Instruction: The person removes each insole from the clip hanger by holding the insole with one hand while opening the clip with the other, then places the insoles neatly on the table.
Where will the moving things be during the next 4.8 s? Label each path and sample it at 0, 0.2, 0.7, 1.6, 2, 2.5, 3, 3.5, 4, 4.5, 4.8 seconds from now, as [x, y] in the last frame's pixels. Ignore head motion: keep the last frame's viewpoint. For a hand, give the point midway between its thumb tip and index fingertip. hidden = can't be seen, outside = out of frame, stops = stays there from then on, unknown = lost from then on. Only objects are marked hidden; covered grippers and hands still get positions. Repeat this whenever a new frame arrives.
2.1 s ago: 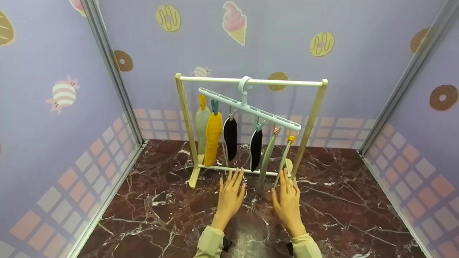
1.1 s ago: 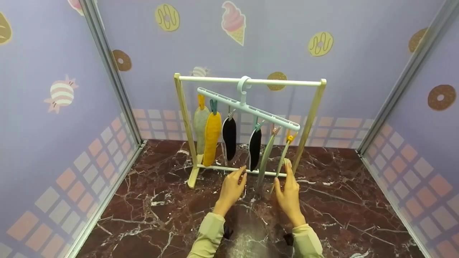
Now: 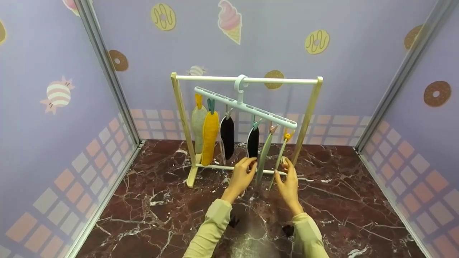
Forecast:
left hand: [255, 158] [257, 155] [262, 146] [275, 134] [277, 129] [280, 129] [282, 130] [285, 129] [288, 127] stops

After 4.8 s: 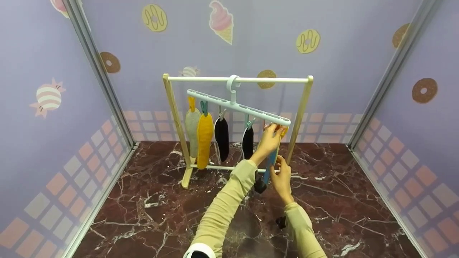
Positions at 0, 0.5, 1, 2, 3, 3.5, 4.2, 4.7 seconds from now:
green and blue insole: [270, 162] [270, 165] [271, 168] [272, 171] [275, 173] [278, 174] [279, 172] [276, 176]
right hand: [270, 157] [271, 159] [273, 161] [274, 166] [277, 168] [279, 170] [280, 174] [278, 176]

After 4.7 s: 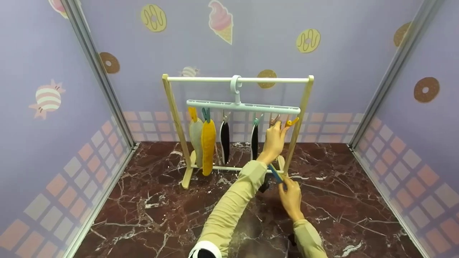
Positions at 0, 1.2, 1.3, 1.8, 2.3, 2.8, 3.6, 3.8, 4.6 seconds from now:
green and blue insole: [277, 176] [268, 179] [268, 179] [266, 183] [264, 185] [263, 187] [260, 191] [260, 192] [261, 197]
left hand: [284, 125] [266, 126] [265, 126] [256, 126] [248, 126] [240, 128] [237, 128] stops
right hand: [279, 176] [269, 178] [268, 178] [264, 180] [261, 181] [260, 182] [257, 185] [256, 187] [253, 192]

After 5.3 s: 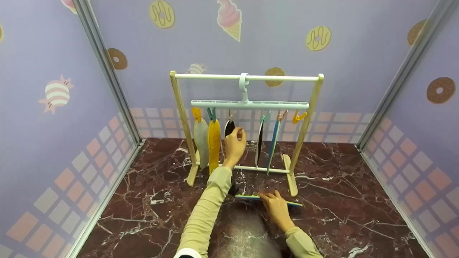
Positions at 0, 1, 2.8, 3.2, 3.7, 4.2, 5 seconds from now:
left hand: [241, 127] [242, 128] [246, 129] [248, 129] [250, 128] [250, 125] [258, 123]
right hand: [259, 193] [253, 200] [255, 209] [255, 205] [255, 200] [259, 193] [268, 174]

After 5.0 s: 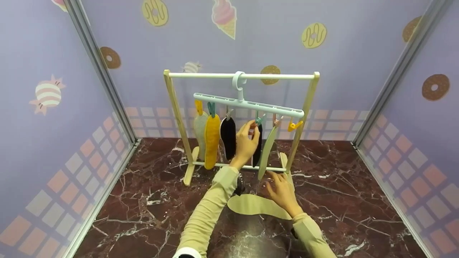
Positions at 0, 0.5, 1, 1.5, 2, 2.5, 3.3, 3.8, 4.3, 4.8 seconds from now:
left hand: [254, 122] [261, 123] [266, 122] [271, 123] [272, 121] [273, 119] stops
right hand: [264, 173] [268, 165] [268, 160] [267, 156] [266, 155] [265, 153] [262, 148] [261, 150] stops

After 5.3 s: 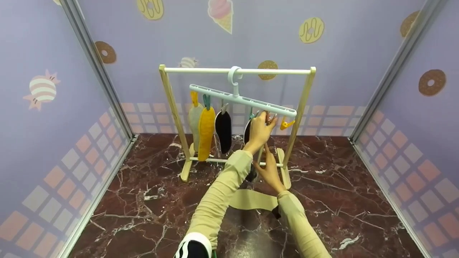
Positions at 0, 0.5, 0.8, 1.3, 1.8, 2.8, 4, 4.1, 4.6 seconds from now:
green and blue insole: [260, 154] [261, 155] [262, 155] [261, 156] [260, 157] [260, 161] [263, 166] stops
left hand: [271, 117] [270, 118] [271, 118] [271, 118] [271, 118] [272, 118] [271, 105] stops
right hand: [257, 150] [259, 151] [260, 151] [261, 151] [261, 153] [261, 158] [264, 162] stops

